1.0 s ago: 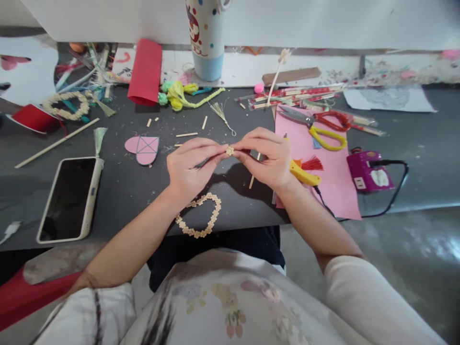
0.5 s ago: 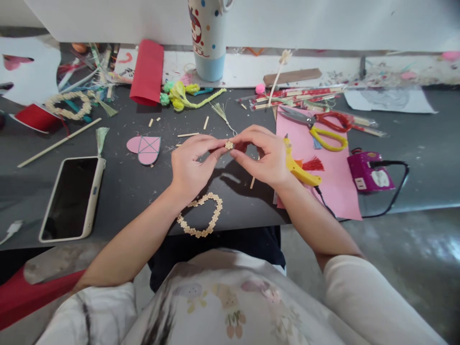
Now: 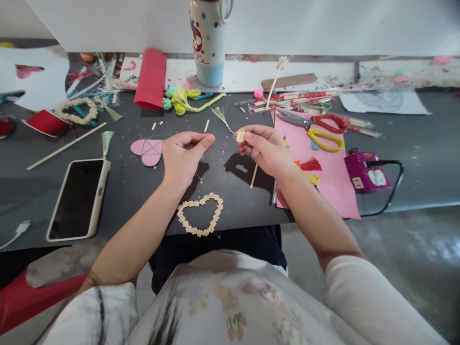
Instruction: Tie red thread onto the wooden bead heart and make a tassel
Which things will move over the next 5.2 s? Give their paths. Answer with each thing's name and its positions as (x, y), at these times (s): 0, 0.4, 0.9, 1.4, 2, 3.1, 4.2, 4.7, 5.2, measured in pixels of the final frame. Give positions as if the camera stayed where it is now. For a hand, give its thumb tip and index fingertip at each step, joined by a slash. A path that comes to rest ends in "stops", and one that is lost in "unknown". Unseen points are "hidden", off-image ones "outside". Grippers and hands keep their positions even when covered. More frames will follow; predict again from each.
small wooden stick-bead piece: (240, 136) (237, 136) (230, 143) (235, 140) (232, 142) (310, 100) (247, 135) (247, 137) (245, 139)
left hand: (213, 136)/(211, 138) (228, 150)/(226, 144) (235, 154)/(227, 154) (224, 146)/(223, 142) (222, 144)/(221, 148) (187, 129)/(188, 130) (216, 146)/(220, 123) (210, 113)/(232, 125) (228, 117)/(240, 111)
right hand: (242, 133)/(236, 137) (240, 134)/(236, 136) (232, 143)/(229, 144) (234, 136)/(234, 143) (232, 139)/(232, 145) (315, 99)/(307, 105) (246, 131)/(246, 137) (249, 134)/(243, 139) (246, 134)/(241, 142)

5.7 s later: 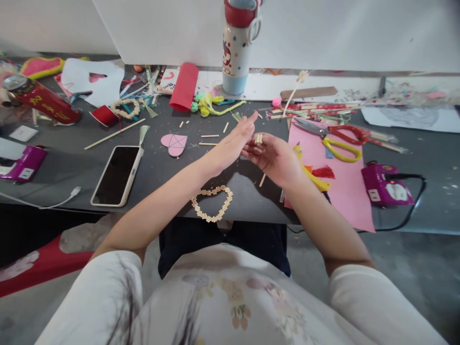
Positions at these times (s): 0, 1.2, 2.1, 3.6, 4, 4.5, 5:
small wooden stick-bead piece: (259, 139) (258, 138) (266, 139) (208, 125) (206, 128) (207, 135) (205, 140)
left hand: (251, 123)/(252, 115) (215, 114)/(235, 118) (200, 115)/(199, 115) (211, 126)/(219, 141) (211, 133)/(213, 147) (207, 137)/(207, 148) (178, 131)/(186, 130)
right hand: (259, 133)/(257, 142) (257, 137)/(254, 142) (268, 138)/(264, 143) (217, 132)/(217, 132) (214, 136)/(214, 138) (216, 141)/(216, 143) (213, 146)/(214, 149)

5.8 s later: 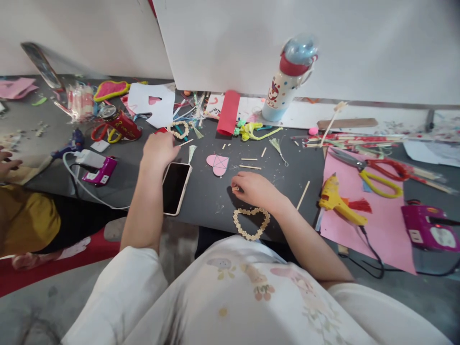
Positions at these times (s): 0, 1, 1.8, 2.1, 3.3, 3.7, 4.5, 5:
spool of red thread: (162, 132) hidden (208, 117) (230, 150) (158, 142) (168, 167) (201, 179) (205, 173)
right hand: (237, 189)/(236, 189) (233, 188)/(233, 189) (234, 183)/(235, 181) (240, 167)/(243, 136) (269, 157)/(266, 160) (283, 150)/(282, 153) (331, 137)/(332, 137) (347, 138)/(348, 139)

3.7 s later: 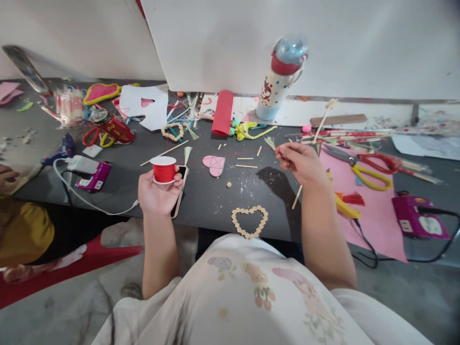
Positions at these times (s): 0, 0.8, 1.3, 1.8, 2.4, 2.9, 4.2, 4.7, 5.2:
spool of red thread: (164, 171) (198, 180) (201, 175) (205, 173) (207, 178) (207, 171) stops
left hand: (154, 169)/(167, 166) (197, 179)/(199, 173) (202, 178)/(200, 168) (207, 179)/(204, 168) (211, 183)/(209, 171) (259, 180)/(272, 161) (241, 167)/(243, 170) (242, 168)/(240, 171) (249, 173)/(246, 176)
right hand: (278, 148)/(277, 151) (324, 135)/(324, 135) (338, 135)/(339, 136) (334, 134)/(330, 137) (312, 139)/(314, 145) (307, 148)/(304, 155) (353, 164)/(351, 166) (356, 163)/(350, 165) (354, 155)/(349, 158)

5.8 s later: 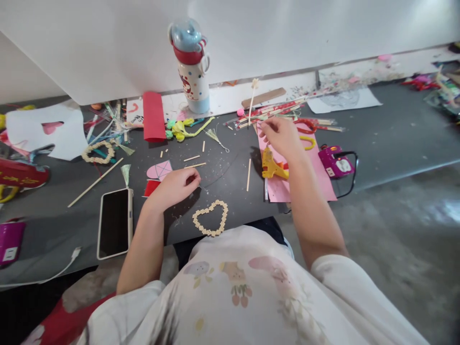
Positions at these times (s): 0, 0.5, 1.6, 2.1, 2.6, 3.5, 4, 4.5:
scissors with red and yellow handles: (299, 131) (289, 130) (306, 125) (269, 188) (250, 207) (219, 200) stops
left hand: (199, 180)/(197, 184) (202, 177)/(200, 181) (203, 176)/(205, 178) (200, 180)/(197, 188) (196, 178)/(196, 184) (194, 178)/(194, 183) (195, 176)/(195, 184) (196, 178)/(199, 181)
right hand: (264, 125)/(261, 129) (294, 138)/(300, 132) (307, 138)/(317, 135) (269, 195)/(272, 206) (249, 214)/(254, 227) (216, 200)/(220, 217) (216, 205)/(219, 217) (218, 205)/(220, 217)

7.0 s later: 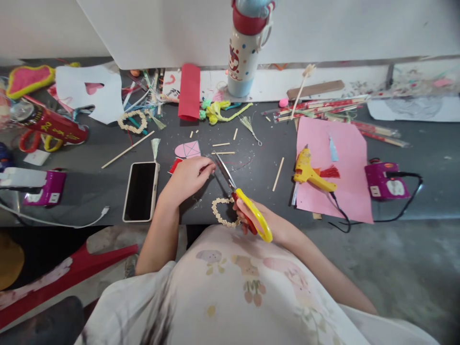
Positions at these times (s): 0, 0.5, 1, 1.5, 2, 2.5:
scissors with red and yellow handles: hidden (237, 195) (238, 196) (239, 196) (263, 188) (342, 164)
left hand: (214, 167)/(214, 175) (214, 167)/(212, 176) (212, 167)/(210, 177) (212, 167)/(211, 178) (215, 170)/(212, 173) (242, 159)/(239, 163)

